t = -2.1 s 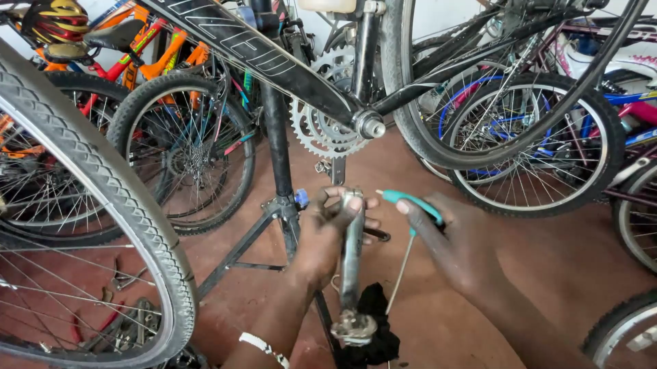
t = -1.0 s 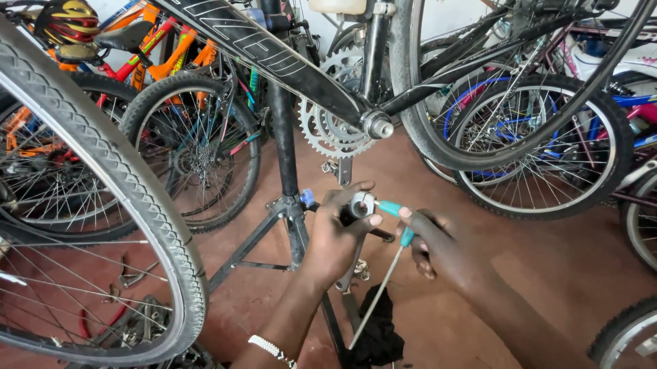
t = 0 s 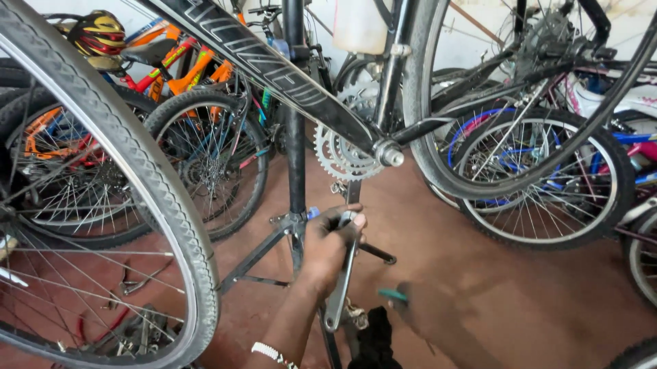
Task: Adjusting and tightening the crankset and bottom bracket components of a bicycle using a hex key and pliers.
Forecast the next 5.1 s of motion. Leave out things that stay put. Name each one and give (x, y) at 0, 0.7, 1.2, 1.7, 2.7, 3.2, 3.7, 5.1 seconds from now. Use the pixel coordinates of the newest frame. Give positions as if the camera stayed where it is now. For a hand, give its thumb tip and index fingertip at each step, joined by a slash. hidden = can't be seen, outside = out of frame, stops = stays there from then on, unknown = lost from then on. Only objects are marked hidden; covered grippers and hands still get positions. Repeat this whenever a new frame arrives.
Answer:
silver crank arm with pedal: (342, 275) (373, 224) (414, 209) (415, 212) (402, 201) (403, 214) (403, 206) (417, 210)
left hand: (363, 218)/(363, 207) (375, 167)/(385, 169) (339, 121)/(310, 117) (316, 113)/(324, 114) (339, 105)/(303, 101) (339, 133)/(324, 117) (341, 123)/(313, 119) (397, 181)/(382, 215)
right hand: (389, 300)/(397, 304) (396, 202)/(381, 240) (395, 201)/(400, 218) (393, 197)/(403, 228) (400, 157)/(403, 195) (400, 174)/(412, 201) (405, 161)/(407, 187) (380, 229)/(388, 204)

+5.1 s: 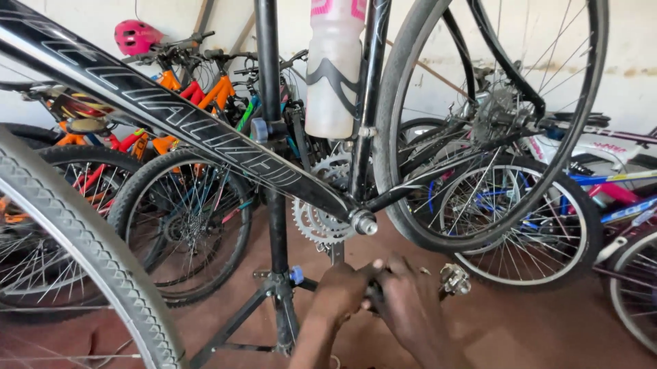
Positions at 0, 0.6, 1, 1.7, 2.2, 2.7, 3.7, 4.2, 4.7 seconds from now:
silver crank arm with pedal: (402, 287) (448, 257) (459, 212) (423, 185) (408, 185) (394, 186) (395, 182) (388, 185) (374, 185)
left hand: (380, 260)/(368, 296) (417, 283)/(411, 260) (301, 218)/(303, 234) (318, 219)/(317, 189) (332, 223)/(325, 190) (329, 222)/(325, 192) (328, 223)/(323, 194) (333, 219)/(328, 191) (336, 213)/(326, 188)
right hand: (367, 305)/(374, 278) (443, 226)/(432, 252) (466, 168)/(442, 204) (390, 158)/(389, 201) (363, 162)/(371, 200) (338, 175)/(363, 198) (348, 162)/(364, 202) (378, 170)/(383, 201) (374, 218)/(382, 232)

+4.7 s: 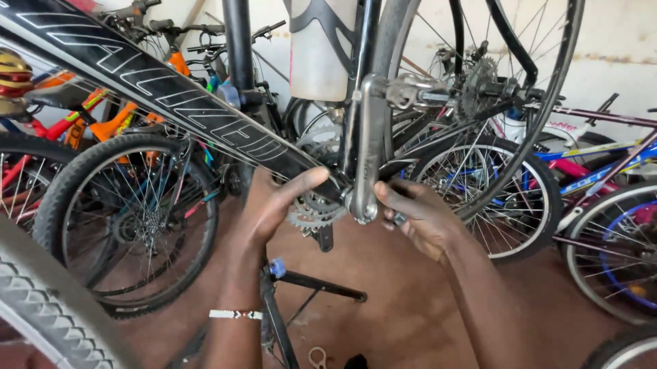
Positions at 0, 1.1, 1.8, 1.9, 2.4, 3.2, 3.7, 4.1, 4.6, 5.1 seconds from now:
black rag: (356, 363) (356, 363) (356, 363) (356, 363) outside hidden outside (394, 327) (387, 322) (359, 329)
small black crank cap tool: (398, 218) (407, 247) (411, 351) (409, 364) hidden hidden hidden hidden hidden hidden
left hand: (328, 180)/(312, 154) (346, 175)/(327, 159) (318, 304)/(320, 312) (339, 320)/(341, 331) outside (304, 252)/(301, 274) (315, 176)/(288, 184) (335, 158)/(302, 146) (327, 155)/(296, 147) (330, 162)/(298, 158)
right hand: (373, 184)/(381, 202) (394, 198)/(381, 210) (399, 313)/(396, 330) (395, 327)/(393, 345) outside (441, 266)/(437, 263) (399, 225)/(397, 213) (392, 231)/(384, 215) (377, 220)/(376, 216) (380, 223)/(380, 218)

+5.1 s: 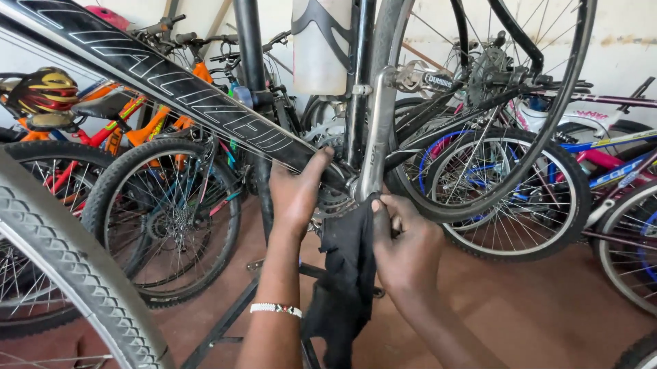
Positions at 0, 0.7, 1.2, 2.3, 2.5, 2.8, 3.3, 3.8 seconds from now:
small black crank cap tool: hidden (402, 270) (405, 195) (387, 202) (381, 200) stops
left hand: (331, 151)/(304, 150) (334, 143)/(311, 139) (334, 144)/(293, 166) (333, 147)/(290, 181) (332, 148)/(290, 181) (332, 147)/(290, 179) (333, 149)/(290, 184) (330, 159)/(311, 158)
right hand: (379, 207)/(380, 203) (390, 242)/(384, 245) (395, 196)/(399, 181) (372, 214)/(377, 214) (373, 213)/(376, 207) (375, 211)/(377, 205) (374, 210)/(377, 193) (380, 200)/(389, 212)

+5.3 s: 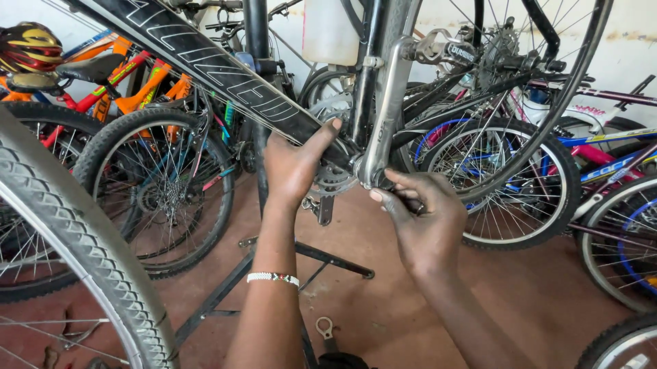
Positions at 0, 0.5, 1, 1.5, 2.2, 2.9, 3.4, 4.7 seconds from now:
right hand: (375, 192)/(390, 169) (375, 191)/(388, 175) (380, 188)/(384, 180) (386, 180)/(391, 174) (388, 162)/(386, 191) (380, 195)/(389, 177) (383, 170)/(393, 177) (372, 183)/(388, 183)

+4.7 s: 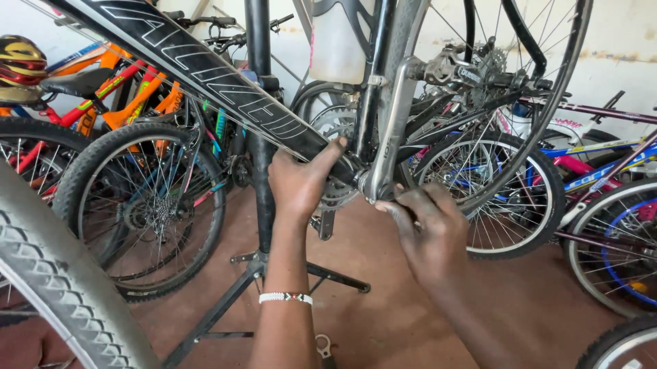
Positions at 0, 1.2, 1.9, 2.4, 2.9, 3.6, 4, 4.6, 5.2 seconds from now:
left hand: (337, 147)/(320, 153) (338, 133)/(321, 138) (337, 143)/(319, 149) (338, 143)/(321, 147) (335, 140)/(317, 143) (335, 139)/(319, 147) (337, 141)/(320, 148) (342, 146)/(323, 152) (348, 149)/(322, 155)
right hand: (380, 203)/(396, 202) (393, 180)/(397, 198) (382, 202)/(398, 203) (397, 182)/(402, 193) (393, 187)/(385, 207) (397, 183)/(383, 214) (382, 207)/(398, 195) (387, 206)/(398, 194) (396, 195)/(394, 221)

